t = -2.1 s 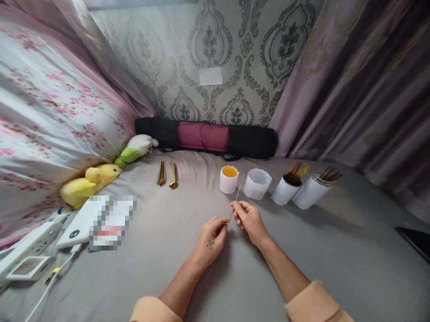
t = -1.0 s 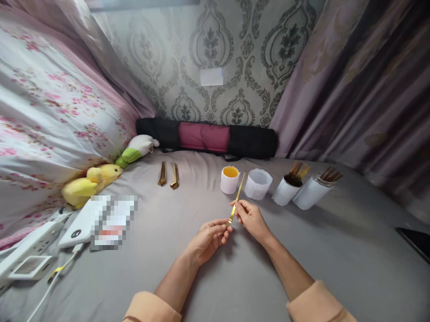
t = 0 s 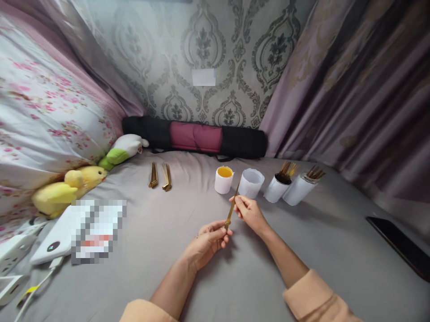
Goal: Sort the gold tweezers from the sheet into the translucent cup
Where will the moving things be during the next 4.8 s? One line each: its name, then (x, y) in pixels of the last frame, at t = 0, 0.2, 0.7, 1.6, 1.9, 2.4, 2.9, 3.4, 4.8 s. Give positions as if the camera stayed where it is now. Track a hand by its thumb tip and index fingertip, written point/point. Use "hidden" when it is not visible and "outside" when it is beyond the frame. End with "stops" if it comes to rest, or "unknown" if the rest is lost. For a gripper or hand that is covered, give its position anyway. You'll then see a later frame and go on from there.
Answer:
gold tweezers: (234, 201) (235, 204) (236, 203) (238, 205) (241, 201) (263, 191) (293, 177) (326, 161) (293, 169)
left hand: (227, 229)/(230, 224) (228, 230)/(231, 225) (229, 231)/(232, 225) (228, 231)/(230, 225) (227, 228)/(229, 224) (222, 224)/(224, 220) stops
right hand: (237, 198)/(231, 202) (241, 192)/(234, 195) (247, 178)/(241, 182) (252, 177)/(248, 182) (258, 175)/(255, 179) (285, 166)/(281, 170) (325, 153)/(321, 157) (363, 145)/(350, 146) (303, 157)/(298, 160)

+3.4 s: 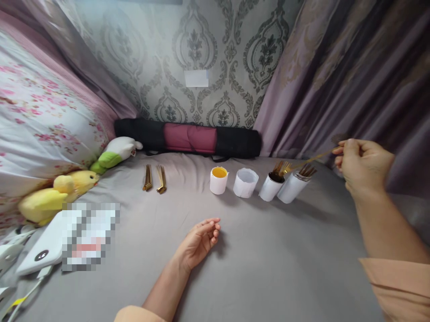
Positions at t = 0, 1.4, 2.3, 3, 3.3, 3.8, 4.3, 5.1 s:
gold tweezers: (316, 158) (285, 167) (282, 168) (283, 168) (284, 168) hidden hidden hidden
right hand: (349, 143)/(338, 143) (294, 156)/(290, 158) (287, 161)/(285, 161) (289, 162)/(289, 160) (290, 161)/(290, 160) (294, 157)/(294, 156) (284, 158)/(282, 160) (229, 195)/(227, 202)

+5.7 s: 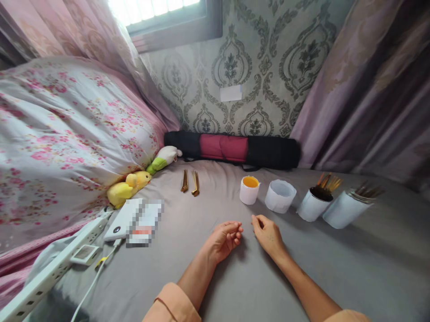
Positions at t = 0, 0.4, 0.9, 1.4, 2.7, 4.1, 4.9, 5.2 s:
left hand: (240, 224)/(240, 224) (226, 211)/(225, 211) (208, 196)/(207, 197) (195, 189)/(195, 189) (199, 191)/(197, 191) (200, 185)/(198, 188) (204, 185)/(206, 188) (210, 194)/(209, 190)

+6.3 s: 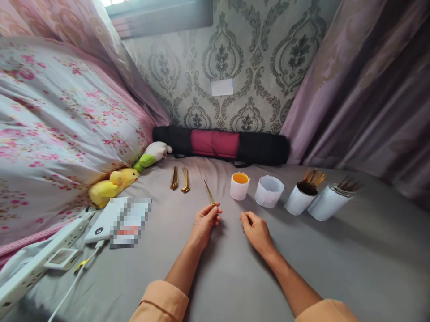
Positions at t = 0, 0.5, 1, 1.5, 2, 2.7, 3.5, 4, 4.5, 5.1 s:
gold tweezers: (210, 193) (216, 196) (226, 194) (241, 203) (245, 212) (244, 217) (249, 208) stops
left hand: (218, 208)/(220, 204) (227, 215)/(227, 210) (232, 222)/(236, 215) (234, 230)/(243, 222) (235, 232)/(244, 227) (237, 229)/(242, 229) (240, 233)/(241, 227) stops
right hand: (243, 214)/(241, 221) (243, 213)/(240, 218) (246, 211)/(241, 216) (249, 209)/(241, 210) (251, 208)/(243, 210) (249, 210)/(244, 211) stops

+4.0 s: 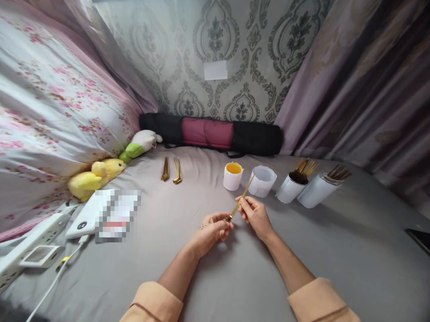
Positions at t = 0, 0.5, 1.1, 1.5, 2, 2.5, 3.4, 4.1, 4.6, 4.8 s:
gold tweezers: (242, 198) (242, 198) (241, 198) (243, 200) (243, 200) (243, 200) (251, 195) (283, 168) (285, 159) (279, 164)
left hand: (231, 224)/(233, 216) (230, 223)/(233, 216) (231, 223)/(233, 217) (230, 224)/(232, 218) (230, 224)/(233, 218) (230, 224)/(232, 218) (227, 221)/(230, 216) (224, 217)/(226, 211) stops
right hand: (242, 199)/(236, 200) (242, 199)/(236, 200) (241, 200)/(236, 200) (247, 195)/(241, 195) (257, 181)/(251, 183) (259, 174)/(255, 179) (272, 166)/(268, 172) (314, 137)/(306, 144) (310, 131)/(301, 137) (298, 137)/(291, 142)

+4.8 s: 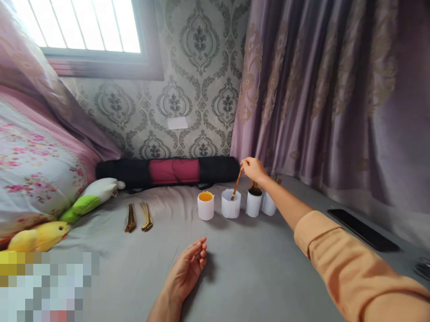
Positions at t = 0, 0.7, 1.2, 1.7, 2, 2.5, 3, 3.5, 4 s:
gold tweezers: (237, 182) (233, 189) (230, 192) stops
right hand: (243, 161)/(240, 166) (234, 173)/(232, 177) (231, 179)/(230, 183) (230, 178)/(228, 182) (230, 179)/(228, 183) (230, 181)/(228, 183) (231, 181)/(229, 182) (235, 178)/(232, 180) (239, 182)/(236, 186)

